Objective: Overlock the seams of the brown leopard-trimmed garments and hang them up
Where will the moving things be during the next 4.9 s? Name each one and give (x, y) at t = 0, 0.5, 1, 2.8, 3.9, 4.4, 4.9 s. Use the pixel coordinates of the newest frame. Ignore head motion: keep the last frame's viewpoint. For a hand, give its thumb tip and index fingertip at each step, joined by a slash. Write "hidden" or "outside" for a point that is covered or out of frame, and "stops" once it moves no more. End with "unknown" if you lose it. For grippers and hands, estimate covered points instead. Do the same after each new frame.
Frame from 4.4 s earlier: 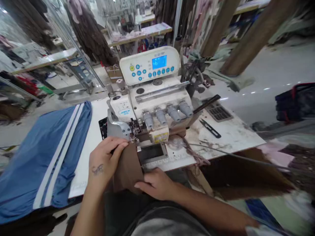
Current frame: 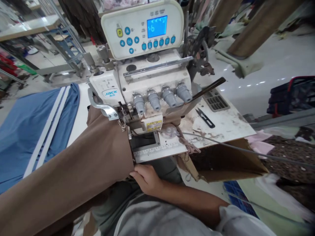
brown leopard-trimmed garment: (84, 164) (89, 140) (68, 137) (96, 151) (80, 147) (101, 137) (93, 128)
right hand: (130, 172)/(136, 180) (124, 137)/(127, 148) (122, 172)/(128, 181) (128, 187)/(140, 192) (123, 179)/(134, 183) (125, 172)/(138, 180) (123, 152)/(137, 161)

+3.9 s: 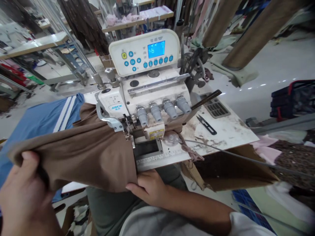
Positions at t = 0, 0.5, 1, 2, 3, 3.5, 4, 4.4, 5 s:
brown leopard-trimmed garment: (86, 156) (106, 146) (99, 138) (80, 126) (145, 189) (116, 217) (118, 169) (111, 173) (114, 177)
right hand: (128, 188)/(139, 193) (130, 181)/(143, 190) (127, 161)/(141, 170) (130, 158)/(128, 163) unknown

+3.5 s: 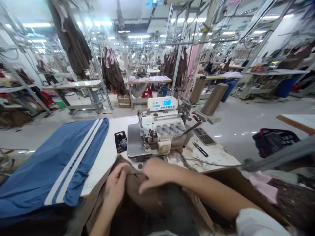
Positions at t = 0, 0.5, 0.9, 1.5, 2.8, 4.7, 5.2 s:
brown leopard-trimmed garment: (140, 200) (140, 168) (138, 166) (137, 174) (134, 169) (126, 179) (123, 166)
left hand: (126, 166)/(130, 163) (137, 156)/(141, 146) (132, 150)/(134, 150) (136, 149)/(135, 150) (125, 190)/(122, 190) unknown

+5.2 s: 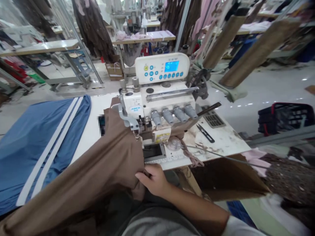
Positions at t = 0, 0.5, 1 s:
brown leopard-trimmed garment: (103, 167) (83, 162) (83, 160)
right hand: (136, 174)/(150, 181) (143, 179)/(149, 182) (139, 157)/(149, 169)

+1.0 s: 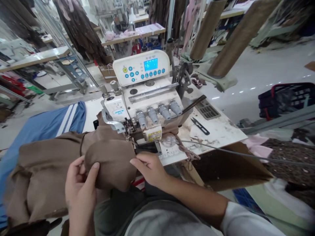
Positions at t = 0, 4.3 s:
brown leopard-trimmed garment: (74, 167) outside
left hand: (99, 162)/(88, 154) outside/(5, 225)

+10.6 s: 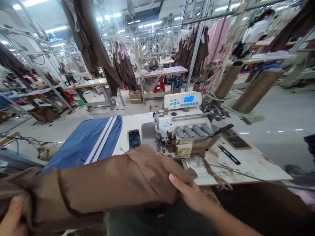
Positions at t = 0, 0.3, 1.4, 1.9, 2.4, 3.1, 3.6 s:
brown leopard-trimmed garment: (101, 187) (118, 169) (133, 170) (128, 172) (131, 171) (136, 166) (136, 163)
right hand: (170, 178)/(162, 171) (177, 173)/(167, 165) (157, 210)/(155, 202) (145, 193)/(141, 192) (157, 204)/(152, 204) (168, 205)/(174, 218) (171, 199)/(177, 211)

